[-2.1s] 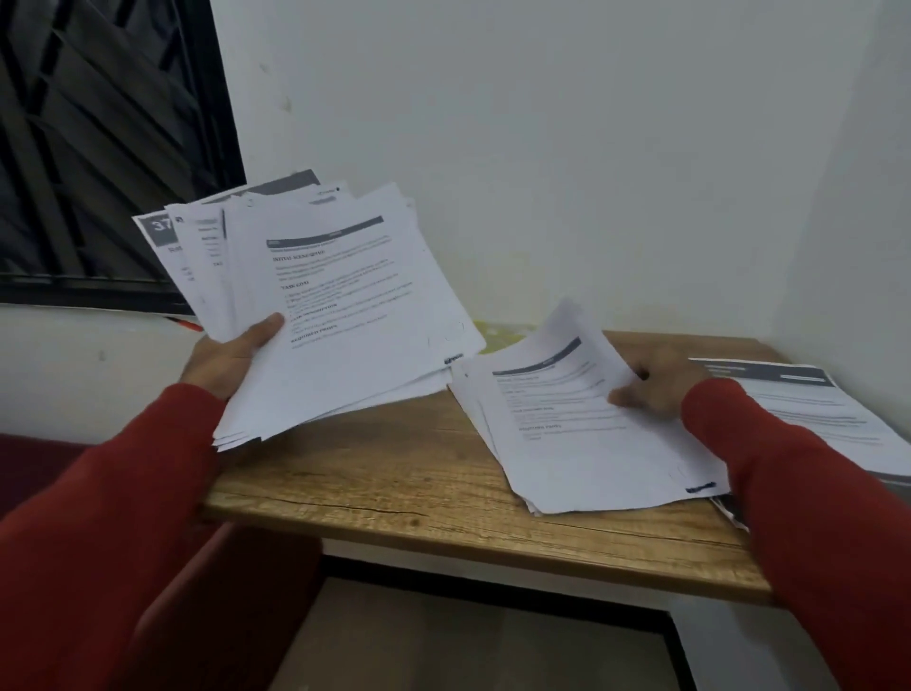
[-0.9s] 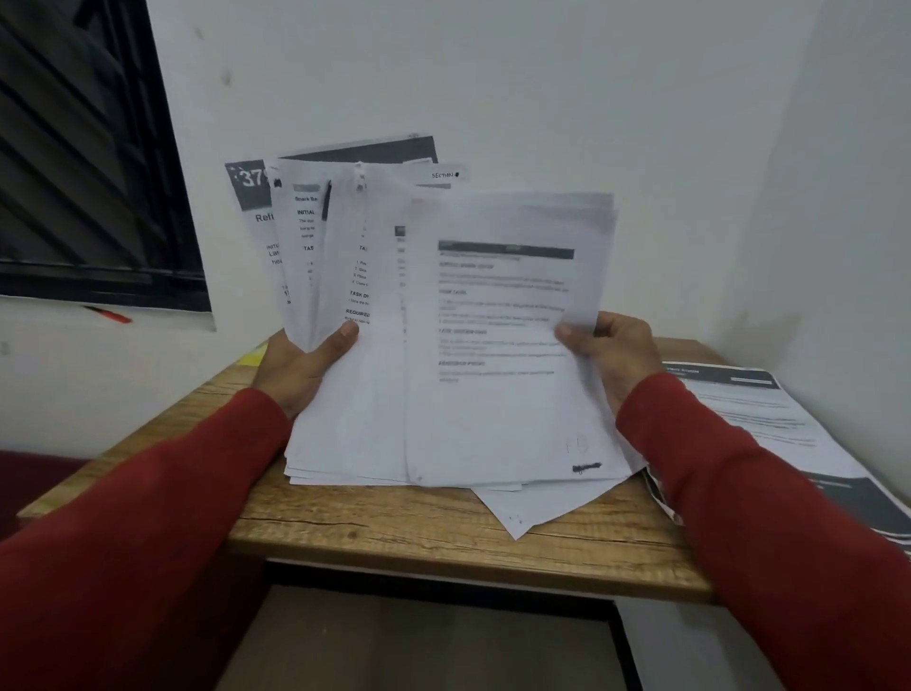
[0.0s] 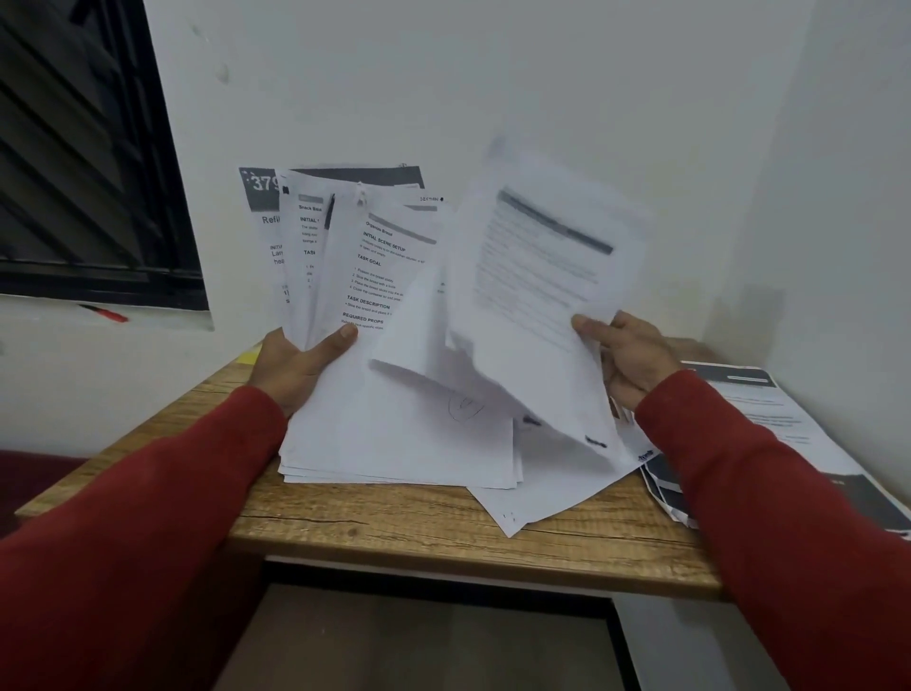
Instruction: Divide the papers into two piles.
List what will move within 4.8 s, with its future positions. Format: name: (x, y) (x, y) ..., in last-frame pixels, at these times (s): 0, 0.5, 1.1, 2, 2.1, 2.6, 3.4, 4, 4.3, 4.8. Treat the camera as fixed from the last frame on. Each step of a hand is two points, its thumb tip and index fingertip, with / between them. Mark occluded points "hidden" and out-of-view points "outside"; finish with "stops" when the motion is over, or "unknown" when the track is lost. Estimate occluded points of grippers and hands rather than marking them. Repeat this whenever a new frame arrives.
thick stack of printed papers: (373, 331) (367, 331) (284, 300) (490, 181) (493, 217) (426, 252) outside (172, 283) (305, 316) (422, 336)
loose bunch of printed sheets: (538, 299) (528, 328) (543, 409) (524, 444) stops
printed sheet with circled mark: (399, 363) (375, 357) (320, 310) (498, 209) (499, 238) (436, 258) (352, 415) (327, 479) stops
left hand: (351, 329)/(345, 316) (354, 330)/(345, 317) (262, 312)/(240, 324) (435, 211)/(413, 184) (445, 214)/(417, 188) (363, 254)/(363, 247) outside (73, 247)/(100, 260) (244, 282)/(264, 285) (381, 319)/(386, 320)
right hand: (573, 325)/(572, 316) (586, 316)/(580, 310) (562, 384)/(559, 371) (554, 218)/(567, 182) (559, 236)/(577, 201) (512, 233)/(528, 237) (357, 401)/(369, 366) (351, 398)/(337, 403) (467, 291)/(452, 321) (558, 391)/(579, 384)

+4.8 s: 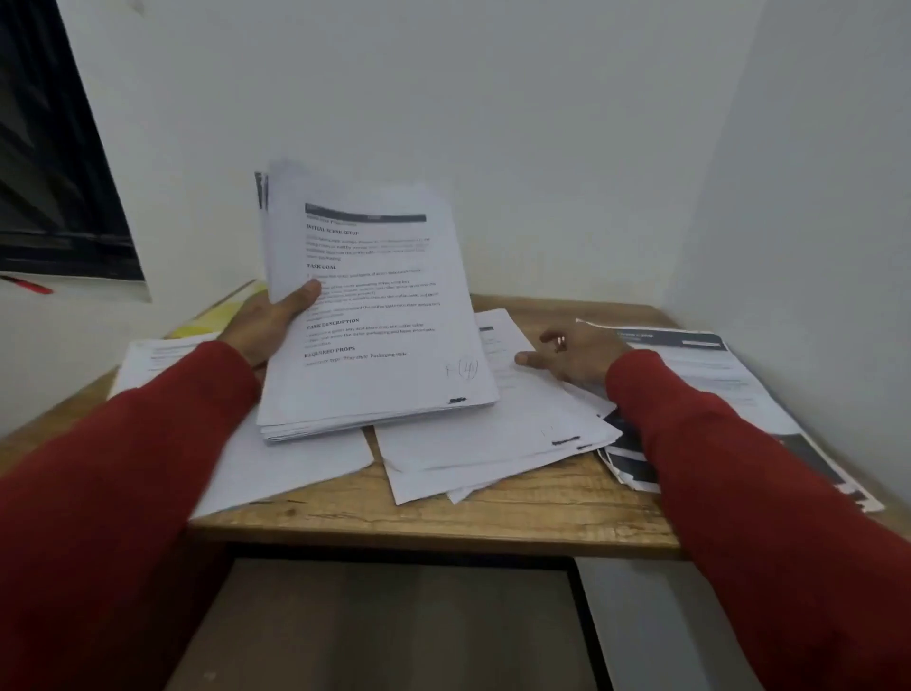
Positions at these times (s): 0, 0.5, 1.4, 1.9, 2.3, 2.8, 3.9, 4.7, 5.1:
thick stack of printed papers: (370, 303) (353, 290) (346, 280) (349, 275) (341, 272) (334, 263) (328, 260) (334, 274) (310, 248)
loose bunch of printed sheets: (498, 413) (564, 295) (482, 402) (460, 406) (505, 312) (439, 419) (450, 414) (553, 321) (543, 278)
left hand: (323, 285)/(331, 286) (300, 274)/(311, 276) (289, 263)/(301, 262) (290, 265)/(301, 263) (283, 265)/(296, 268) (278, 261)/(291, 260) (274, 258)/(286, 255) (280, 266)/(292, 264) (258, 247)/(283, 250)
right hand: (513, 358)/(535, 351) (611, 293)/(610, 298) (510, 360)/(510, 362) (498, 362)/(501, 366) (559, 306)/(563, 300) (480, 366)/(504, 364) (483, 360)/(499, 342) (618, 309)/(621, 290) (581, 265)/(591, 269)

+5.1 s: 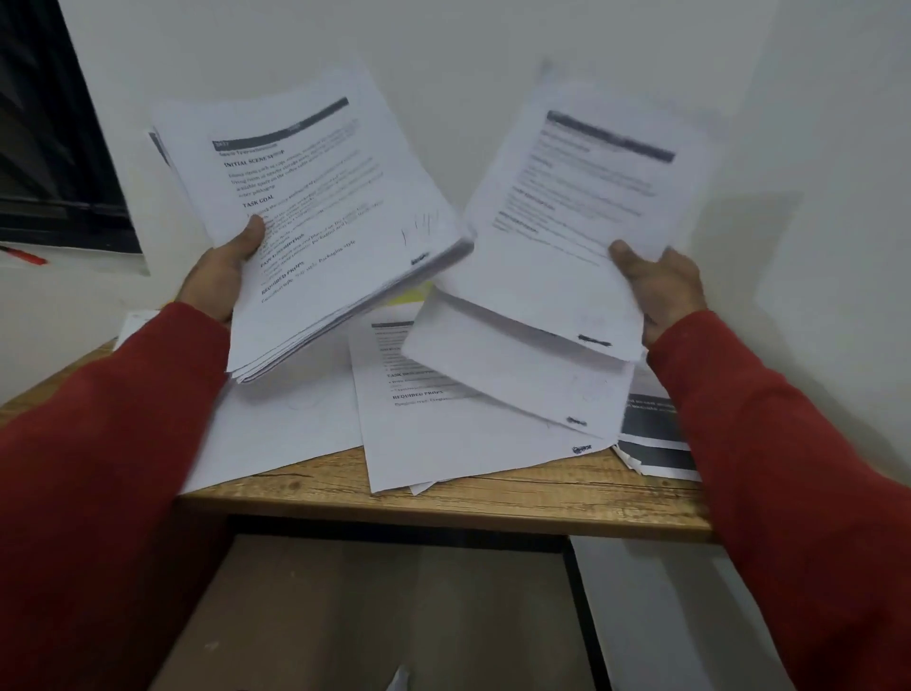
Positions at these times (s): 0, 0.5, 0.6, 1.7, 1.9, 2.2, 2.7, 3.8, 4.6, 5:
thick stack of printed papers: (316, 221) (363, 257) (366, 258) (344, 256) (353, 259) (363, 270) (381, 282) (309, 284) (363, 288) (319, 285)
loose bunch of printed sheets: (562, 249) (490, 426) (489, 424) (568, 340) (569, 348) (561, 341) (680, 255) (434, 302) (530, 216) (433, 323)
left hand: (263, 218)/(288, 223) (298, 239)/(309, 240) (298, 238)/(309, 240) (290, 236)/(299, 237) (295, 240)/(303, 242) (306, 247)/(314, 252) (328, 253)/(336, 260) (343, 265)/(348, 255) (333, 255)/(334, 250) (331, 270)/(343, 259)
right hand: (594, 244)/(604, 250) (484, 352)/(482, 321) (485, 345)/(485, 325) (613, 317)/(634, 260) (611, 325)/(648, 279) (604, 321)/(598, 301) (569, 249)/(579, 264) (494, 251)/(494, 240) (596, 219)/(596, 214) (491, 262)/(490, 261)

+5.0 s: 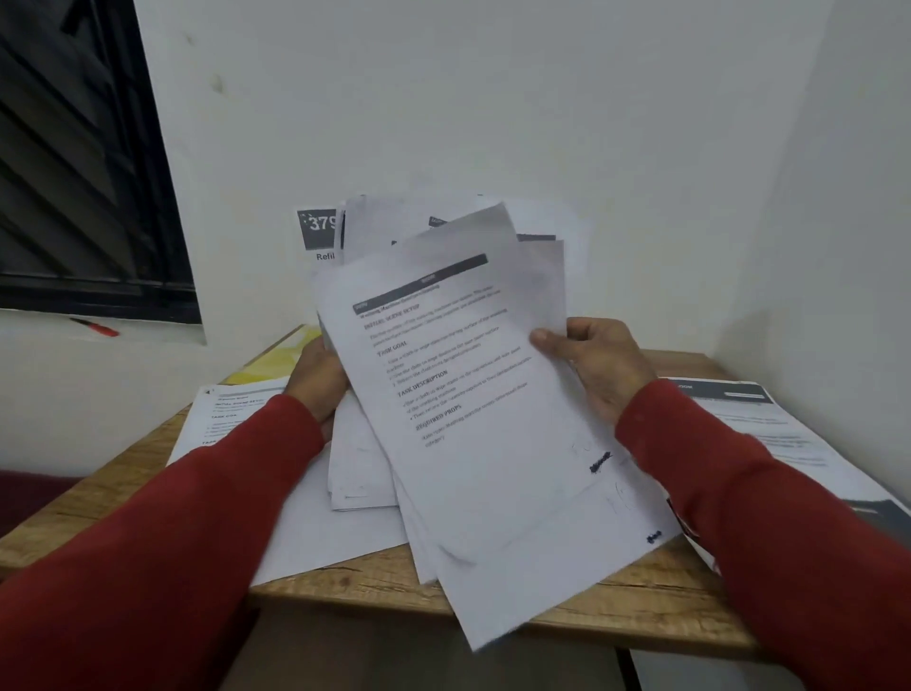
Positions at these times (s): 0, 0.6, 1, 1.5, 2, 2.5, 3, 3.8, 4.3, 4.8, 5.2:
thick stack of printed papers: (367, 363) (433, 351) (430, 352) (286, 327) (371, 345) (376, 360) (368, 363) (437, 363) (425, 364) (430, 370) (360, 362)
loose bunch of printed sheets: (477, 399) (676, 271) (645, 288) (537, 444) (691, 293) (514, 363) (501, 371) (724, 259) (595, 370) (589, 308) (497, 373)
left hand: (379, 348)/(391, 338) (373, 333)/(373, 327) (367, 332)/(365, 327) (248, 316)/(238, 308) (314, 329)/(312, 323) (395, 334)/(394, 328) (392, 338)/(393, 334) (382, 338)/(382, 331) (380, 343)/(378, 338) (382, 344)/(382, 337) (390, 338)/(393, 338)
right hand: (534, 339)/(532, 336) (733, 292)/(761, 299) (645, 310)/(641, 304) (565, 406)/(542, 375) (662, 324)/(648, 310) (547, 354)/(545, 336) (545, 351)/(546, 340) (685, 296)/(677, 304) (628, 355)/(641, 344) (594, 333)/(579, 330) (535, 364)/(531, 351)

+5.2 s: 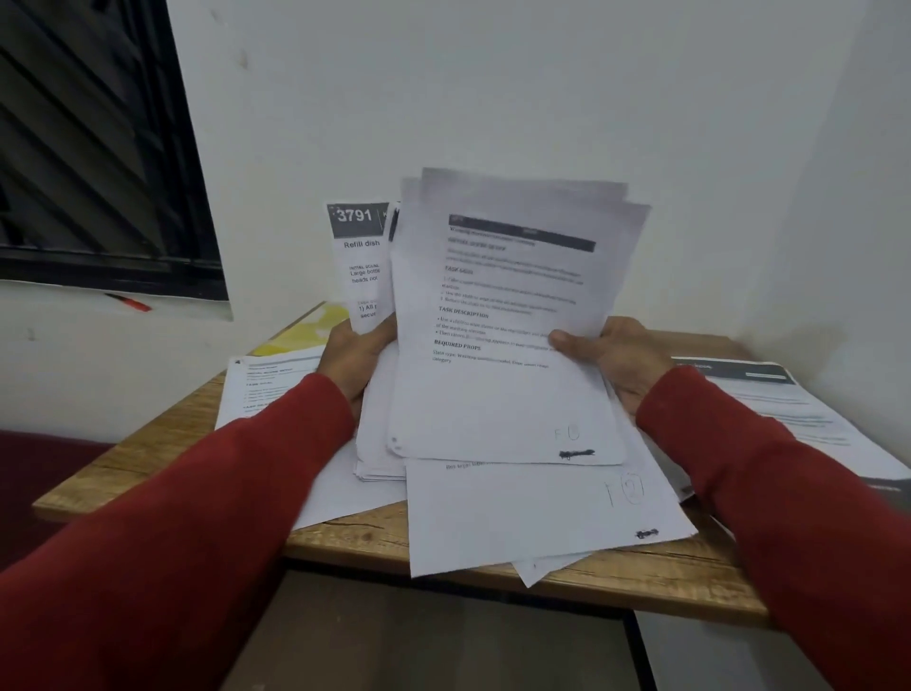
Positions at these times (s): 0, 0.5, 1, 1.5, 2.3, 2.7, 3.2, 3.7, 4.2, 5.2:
thick stack of printed papers: (382, 335) (397, 327) (405, 328) (454, 335) (383, 313) (397, 318) (396, 343) (316, 349) (315, 342) (375, 364)
loose bunch of printed sheets: (515, 349) (544, 313) (559, 319) (645, 279) (517, 366) (545, 331) (592, 306) (602, 440) (581, 454) (563, 470)
printed sheet with circled mark: hidden hidden hidden hidden hidden hidden (403, 354) (328, 359) (328, 348) (387, 374)
left hand: (411, 312)/(414, 313) (408, 310)/(413, 307) (408, 316)/(411, 310) (403, 314)/(403, 307) (405, 315)/(407, 313) (404, 309)/(407, 301) (364, 323)/(362, 315) (252, 337)/(248, 334) (250, 323)/(252, 320) (318, 337)/(324, 331)
right hand: (554, 340)/(549, 327) (576, 326)/(576, 311) (604, 316)/(606, 302) (670, 297)/(660, 302) (556, 339)/(557, 326) (587, 315)/(592, 306) (633, 309)/(631, 294) (606, 403)/(580, 349) (548, 389)/(556, 334) (514, 603)/(468, 520)

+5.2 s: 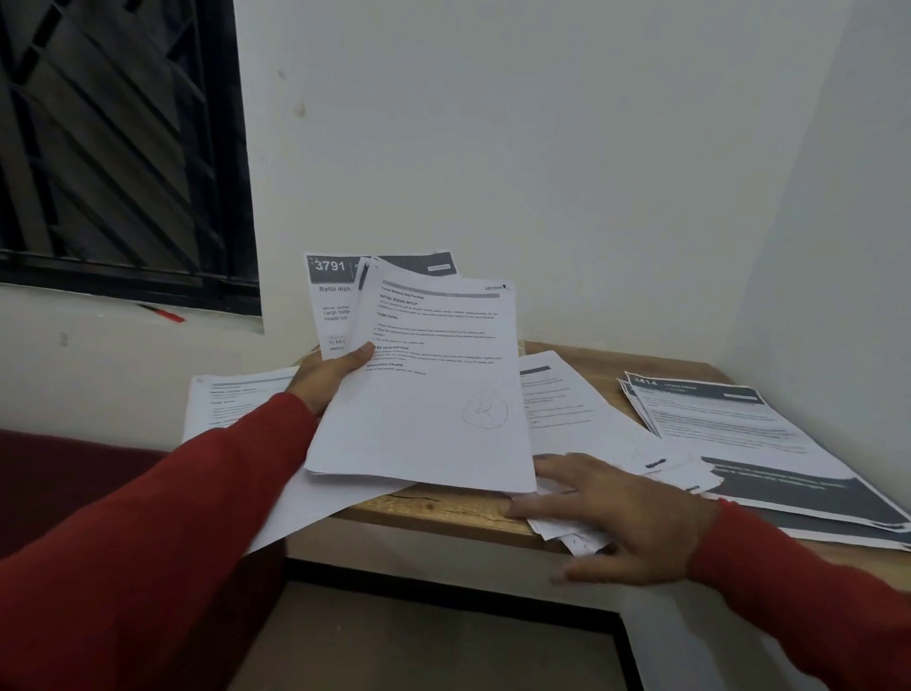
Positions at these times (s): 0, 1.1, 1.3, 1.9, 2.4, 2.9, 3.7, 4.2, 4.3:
thick stack of printed papers: (420, 373) (318, 327) (240, 331) (242, 353) (329, 357) (230, 322) (313, 354) (239, 344) (219, 332)
loose bunch of printed sheets: (598, 442) (531, 457) stops
printed sheet with circled mark: (430, 382) (433, 287) (457, 335) (428, 451) hidden hidden hidden hidden hidden
printed sheet with circled mark: hidden (279, 345) (217, 337) (210, 364) (292, 362) (333, 457) (341, 489) stops
printed sheet with circled mark: hidden hidden hidden hidden hidden (243, 315) (531, 415) (511, 446) (511, 446)
printed sheet with circled mark: hidden hidden hidden hidden hidden hidden (325, 350) (395, 307) (430, 279)
left hand: (376, 349)/(378, 344) (294, 299)/(299, 287) (164, 300)/(171, 291) (157, 318)/(165, 311) (256, 326)/(265, 320) (150, 306)/(140, 309) (245, 331)/(242, 325) (193, 303)/(197, 305) (139, 295)/(141, 299)
right hand: (551, 554)/(512, 493) (506, 285)/(504, 309) (492, 317)/(497, 324) (398, 391)/(418, 364) (402, 327)/(420, 340) (390, 422)/(428, 396) (543, 376)/(565, 351) (465, 321)/(468, 322) (490, 305)/(488, 309)

